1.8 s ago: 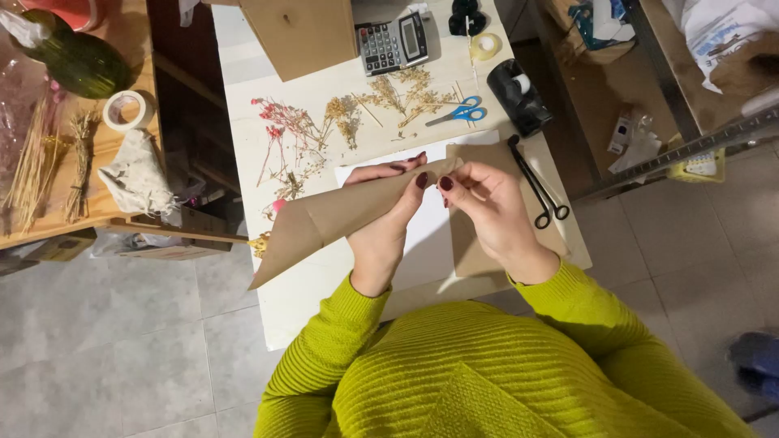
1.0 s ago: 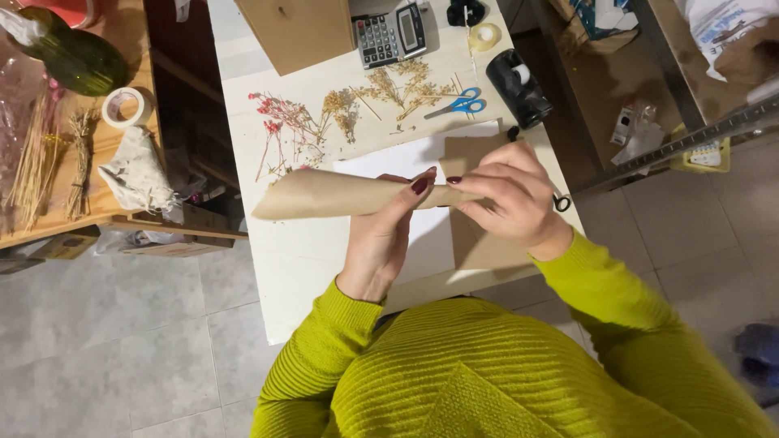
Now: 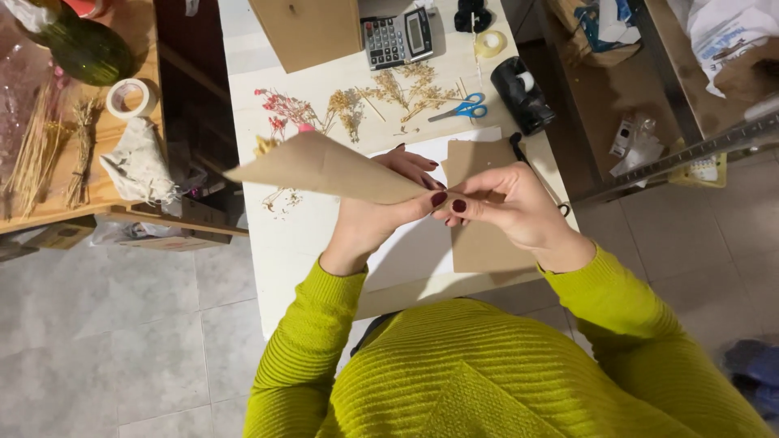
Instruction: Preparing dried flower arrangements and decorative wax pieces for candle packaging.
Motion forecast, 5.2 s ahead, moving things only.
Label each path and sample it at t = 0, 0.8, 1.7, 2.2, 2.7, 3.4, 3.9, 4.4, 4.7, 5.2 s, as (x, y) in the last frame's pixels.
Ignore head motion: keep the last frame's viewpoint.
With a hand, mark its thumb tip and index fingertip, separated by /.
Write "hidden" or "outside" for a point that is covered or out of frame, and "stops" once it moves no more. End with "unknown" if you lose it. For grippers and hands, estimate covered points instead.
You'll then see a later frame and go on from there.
dried flower bouquet in kraft paper cone: (335, 172) (387, 148) (418, 158) outside outside outside outside outside hidden hidden
kraft paper sheet: (492, 231) (492, 231) (492, 231) (492, 231) (492, 231) (492, 231) (492, 231) (492, 231) (492, 231) (511, 218)
black wick trimmer: (532, 170) (532, 170) (532, 170) (532, 170) (532, 170) (532, 170) (532, 170) (532, 170) (574, 196) (582, 187)
left hand: (434, 200)/(425, 192) (433, 177)/(421, 165) (425, 225)/(428, 210) (322, 61)/(273, 2) (291, 58)/(293, 39) (357, 174)/(359, 153) (455, 364)/(473, 337) unknown
right hand: (459, 207)/(445, 200) (421, 223)/(417, 217) (410, 184)/(419, 98) (400, 2)/outside outside (380, 79)/(385, 15) (440, 243)/(439, 199) (500, 264)/(500, 226) (549, 212)/(564, 201) (562, 207)/(572, 206)

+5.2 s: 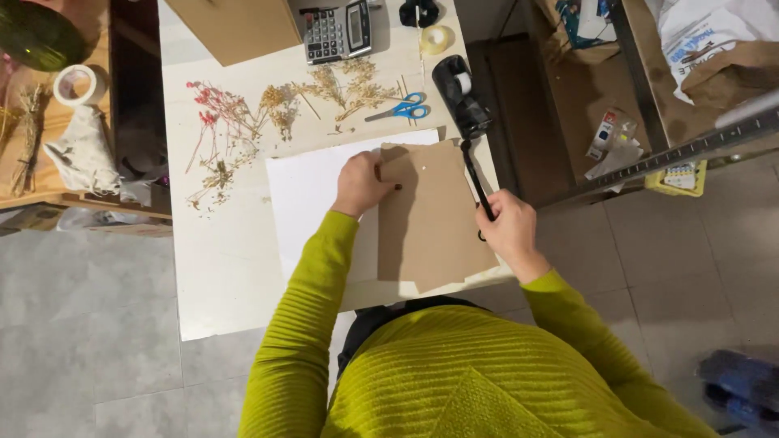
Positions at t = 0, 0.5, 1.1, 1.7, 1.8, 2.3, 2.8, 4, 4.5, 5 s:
kraft paper sheet: (432, 215) (421, 209) (377, 207) (295, 67) (283, 66) (253, 183) (197, 181) (314, 166) (283, 153) (236, 164)
blue-handled scissors: (404, 109) (404, 109) (404, 109) (404, 109) (404, 109) (412, 108) (446, 60) (351, 167) (353, 207) (345, 241)
black wick trimmer: (478, 189) (466, 200) stops
left hand: (392, 184)/(379, 164) (375, 182)/(369, 188) (321, 191)/(319, 199) (268, 79)/(259, 91) (247, 78)/(242, 83) (194, 209)/(183, 218) (148, 192)/(141, 180) (304, 196)/(308, 177) (292, 206)/(298, 173) (266, 199)/(259, 184)
right hand: (477, 206)/(487, 206) (415, 190)/(420, 114) (421, 140)/(416, 129) (419, 205)/(421, 178) (425, 179)/(423, 159) (433, 107)/(433, 104) (461, 81)/(475, 64) (342, 188)/(350, 167) (335, 223)/(350, 201) (337, 267)/(338, 256)

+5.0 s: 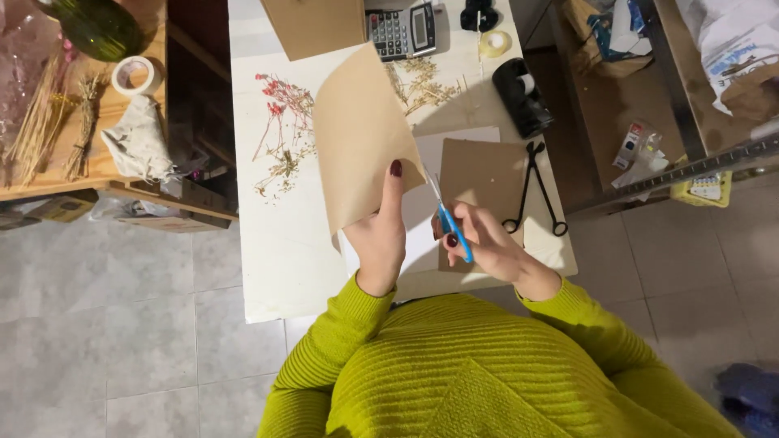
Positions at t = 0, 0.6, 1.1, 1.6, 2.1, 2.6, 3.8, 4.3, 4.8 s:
kraft paper sheet: (363, 136) (372, 156) (371, 157) (379, 160) (388, 161) (398, 164) (366, 178) (362, 177) (376, 178)
blue-handled scissors: (448, 219) (441, 220) (443, 223) (444, 224) (448, 222) (455, 221) (482, 229) (479, 217) (479, 211)
left hand: (396, 169)/(385, 156) (394, 174)/(388, 155) (395, 174)/(396, 159) (401, 178)/(403, 168) (411, 183)/(410, 173) (424, 189)/(417, 174) (418, 224)/(425, 213) stops
right hand: (443, 241)/(439, 233) (433, 235)/(432, 232) (437, 236)/(436, 235) (440, 238)/(441, 239) (443, 235)/(447, 237) (447, 229)/(451, 236) (470, 235)/(461, 221) (474, 225)/(456, 227) (469, 222)/(452, 209)

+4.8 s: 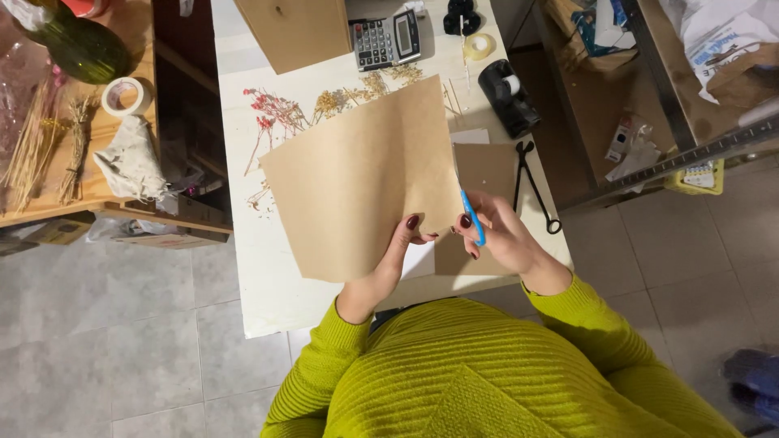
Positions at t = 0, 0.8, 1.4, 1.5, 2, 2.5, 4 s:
kraft paper sheet: (365, 180) (371, 178) (384, 183) (387, 181) (389, 183) (389, 183) (387, 128)
blue-handled scissors: (469, 208) (469, 197) (480, 195) (481, 196) (482, 192) (475, 188) (498, 110)
left hand: (409, 227)/(416, 213) (413, 224)/(422, 213) (424, 231)/(431, 216) (424, 231)/(431, 217) (424, 232)/(430, 219) (424, 231)/(430, 217) (394, 170)/(399, 160)
right hand: (459, 220)/(443, 208) (459, 210)/(446, 200) (473, 201)/(472, 206) (473, 205)/(477, 209) (474, 203)/(456, 195) (468, 198)/(470, 208) (485, 124)/(488, 141)

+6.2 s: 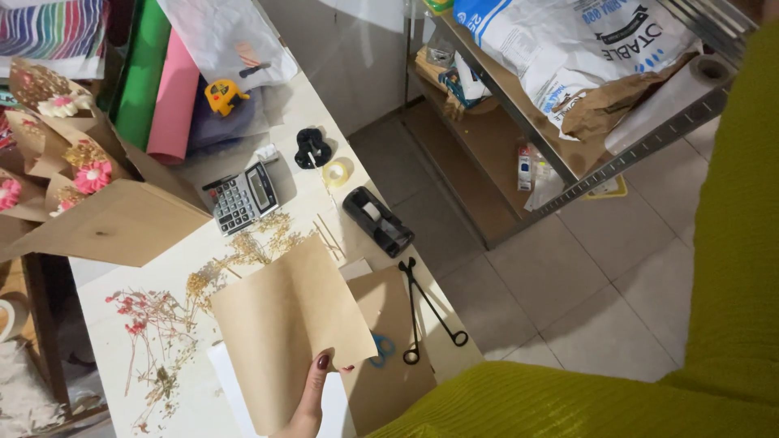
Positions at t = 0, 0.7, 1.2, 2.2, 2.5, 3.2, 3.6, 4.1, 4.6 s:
kraft paper sheet: (292, 328) (287, 331) (287, 329) (284, 359) (244, 402) (306, 406) (311, 371) (306, 388) (306, 388)
left hand: (317, 359)/(330, 353) (320, 357)/(334, 355) (324, 353)/(330, 350) (279, 408)/(285, 388) outside (241, 401)/(245, 393) (273, 376)/(260, 366) (262, 374)/(251, 371) (215, 271)/(210, 278)

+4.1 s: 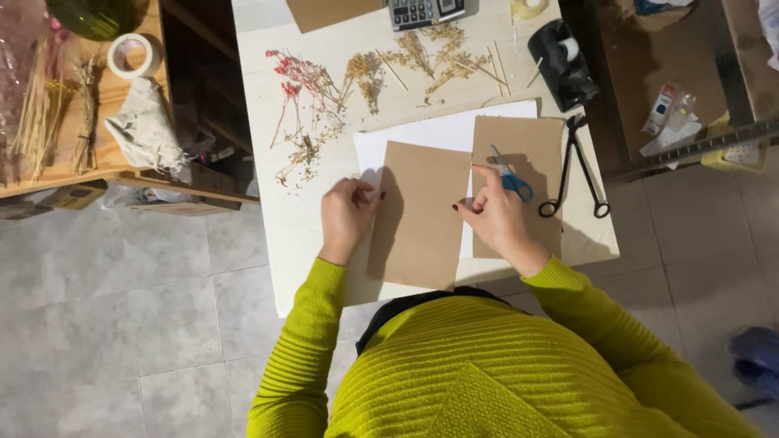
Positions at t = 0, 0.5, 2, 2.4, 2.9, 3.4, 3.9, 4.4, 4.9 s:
small bunch of beige dried flowers: (365, 75) (364, 86) (393, 147) (391, 155) (398, 153) (403, 151) (450, 145) (451, 100) (482, 91)
left hand: (377, 198)/(369, 192) (353, 91)/(345, 98) (390, 170)/(382, 162) (394, 174)/(386, 167) (395, 179)/(390, 167) (396, 174)/(381, 162) (374, 146)/(362, 143) (378, 117)/(381, 114) (410, 152)/(413, 147)
right hand: (458, 207)/(474, 170) (375, 125)/(388, 112) (419, 166)/(415, 160) (418, 170)/(410, 157) (417, 167)/(413, 162) (410, 178)/(409, 169) (436, 160)/(437, 152) (441, 136)/(444, 129) (459, 120)/(460, 112)

